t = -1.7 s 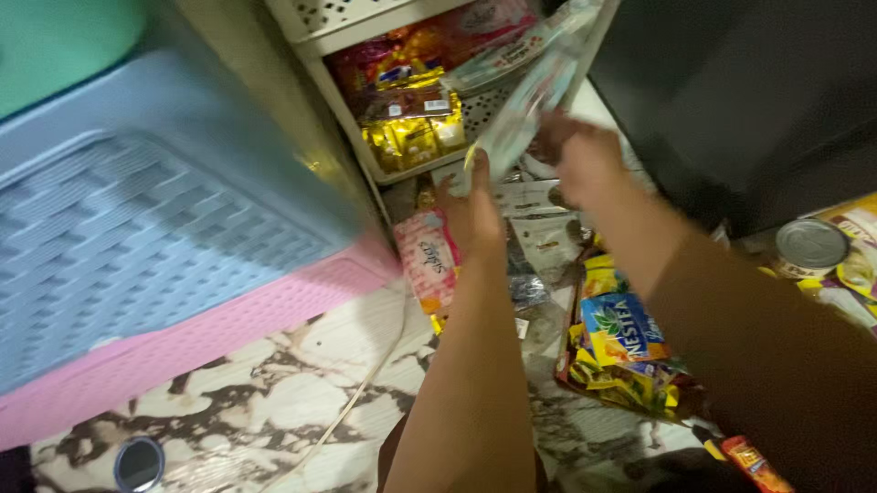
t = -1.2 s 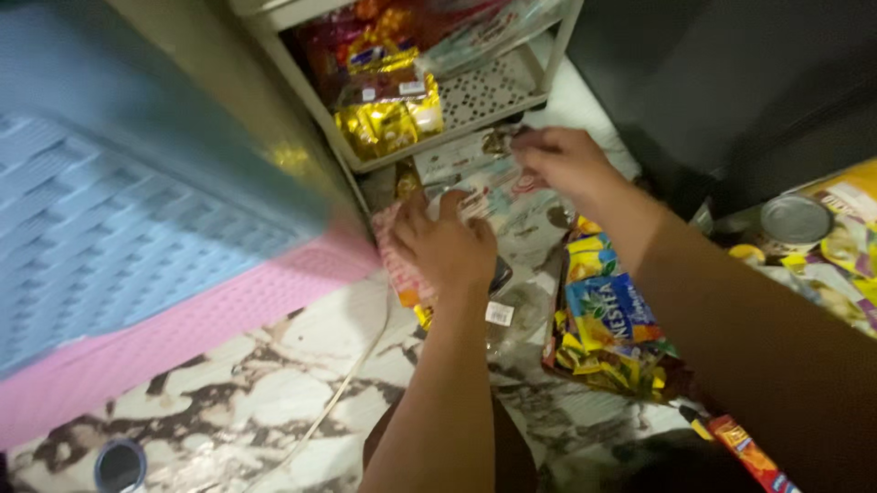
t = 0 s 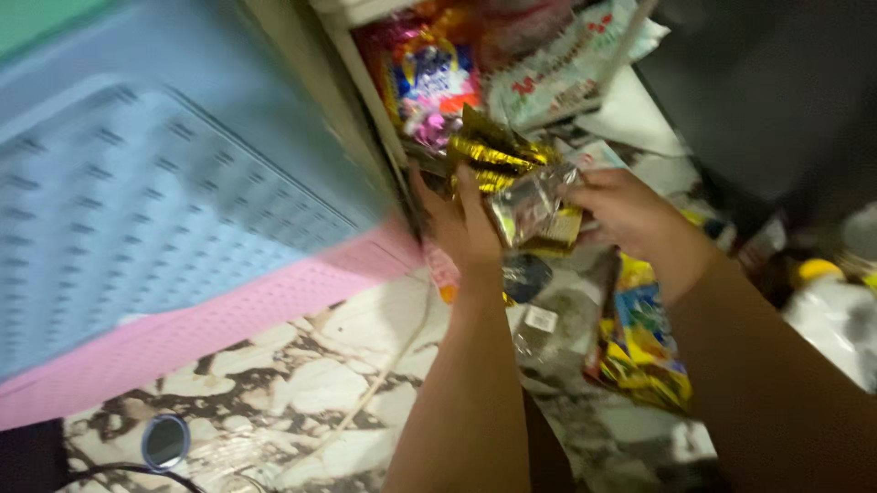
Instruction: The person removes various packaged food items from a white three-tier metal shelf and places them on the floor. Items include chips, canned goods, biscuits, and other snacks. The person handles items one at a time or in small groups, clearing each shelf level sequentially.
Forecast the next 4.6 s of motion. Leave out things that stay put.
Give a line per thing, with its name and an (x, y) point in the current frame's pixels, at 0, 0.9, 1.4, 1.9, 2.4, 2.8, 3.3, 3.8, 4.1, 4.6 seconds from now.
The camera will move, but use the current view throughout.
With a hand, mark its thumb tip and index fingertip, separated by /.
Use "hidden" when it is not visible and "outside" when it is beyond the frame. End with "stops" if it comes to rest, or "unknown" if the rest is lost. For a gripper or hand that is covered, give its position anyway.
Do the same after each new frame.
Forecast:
cherry-print Those Days pad strip: (565, 68) (565, 68) (565, 68) (565, 68) (565, 68) (565, 68) (565, 68) (593, 52) (523, 65) (564, 163)
strip of gold sachets: (500, 157) (501, 170) (515, 175) (521, 160) (502, 157) (487, 145) (534, 196) (526, 192) (526, 192) (493, 128)
silver and brown foil sachets: (532, 203) (491, 267) stops
small bundle of dark foil sachets: (430, 131) (410, 148) (475, 190) hidden hidden hidden hidden hidden (473, 164) hidden
left hand: (478, 172)/(431, 161) (439, 139)/(440, 136) (469, 201)/(470, 181) (515, 151)/(475, 105) (512, 172)/(495, 168) (520, 184)/(499, 174) (534, 156)/(507, 169) (476, 117)/(409, 101) (451, 105)/(448, 132) (468, 192)/(452, 176)
right hand: (561, 189)/(556, 196) (515, 201)/(523, 174) (538, 186)/(528, 175) (565, 170)/(560, 152) (569, 153)/(560, 145) (549, 143)/(552, 134) (538, 134)/(535, 119) (528, 105)/(531, 96) (545, 100)/(544, 84) (496, 171)/(499, 150)

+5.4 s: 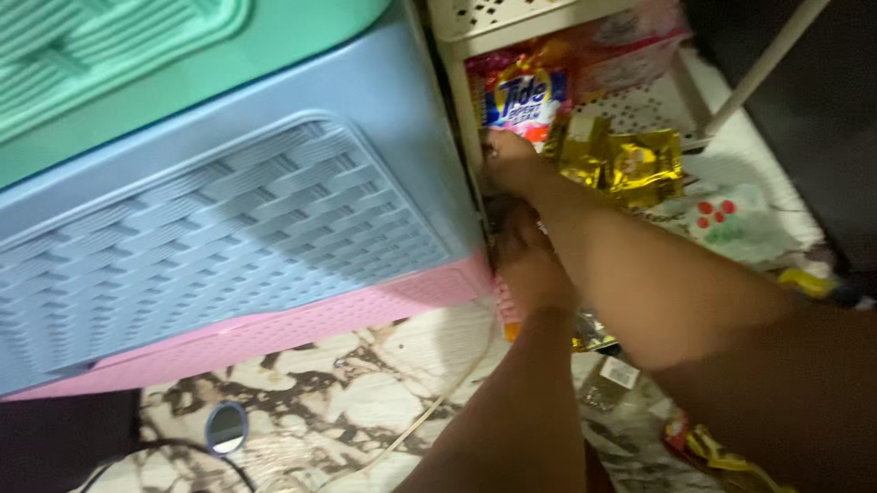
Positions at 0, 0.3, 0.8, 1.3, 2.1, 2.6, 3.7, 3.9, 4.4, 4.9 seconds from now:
Tide detergent sachet: (525, 104) (525, 104) (525, 104) (525, 104) (525, 104) (525, 104) (525, 104) (525, 104) (563, 129) (655, 249)
pink Sisters pad packs: (630, 48) (630, 48) (630, 48) (630, 48) (630, 48) (630, 48) (630, 48) (630, 48) (630, 48) (596, 66)
small bundle of dark foil sachets: hidden (545, 222) (541, 216) (540, 216) (535, 212) (524, 219) (557, 198) (576, 189) (580, 198) (561, 232)
left hand: (558, 232)/(525, 197) (566, 234)/(526, 191) (554, 234)/(522, 184) (553, 226)/(522, 184) (553, 228)/(530, 194) (554, 231)/(517, 197) (555, 220)/(524, 180) (573, 205)/(533, 172) (554, 189)/(505, 167) (608, 200)/(599, 170)
right hand: (489, 155)/(481, 150) (488, 154)/(476, 132) (463, 155)/(464, 131) (462, 137)/(462, 124) (469, 138)/(462, 104) (450, 134)/(451, 127) (530, 134)/(536, 98) (525, 137)/(517, 111) (569, 100)/(562, 97) (631, 142)/(631, 118)

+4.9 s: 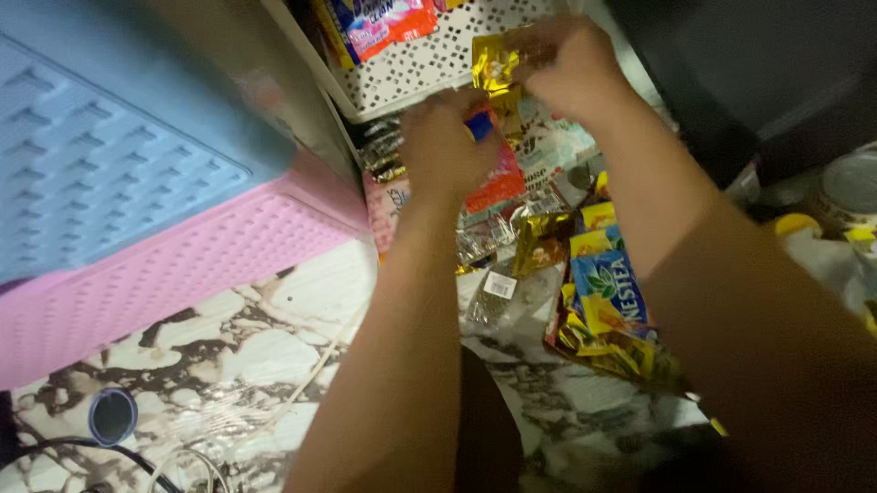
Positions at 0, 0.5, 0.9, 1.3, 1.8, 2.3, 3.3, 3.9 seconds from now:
strip of gold sachets: (500, 66) (500, 66) (500, 66) (500, 66) (500, 66) (500, 66) (500, 66) (507, 85)
Tide detergent sachet: (491, 162) (491, 159) (515, 154) stops
pink Sisters pad packs: outside outside (487, 45) (710, 66) (633, 90) (704, 83) stops
green Colgate sachet strip: hidden hidden outside (517, 34) (517, 34) (512, 8) (526, 250) (568, 284)
left hand: (491, 130)/(481, 97) (495, 136)/(482, 98) (498, 106)/(410, 41) (593, 106)/(562, 71) (526, 93)/(472, 56) (573, 9)/outside (465, 111)/(456, 79) (521, 102)/(517, 85)
right hand: (519, 68)/(518, 41) (479, 28)/outside (504, 89)/outside (701, 116)/(783, 33) (625, 118)/(652, 62) (572, 65)/(583, 32) (577, 95)/(597, 64) outside

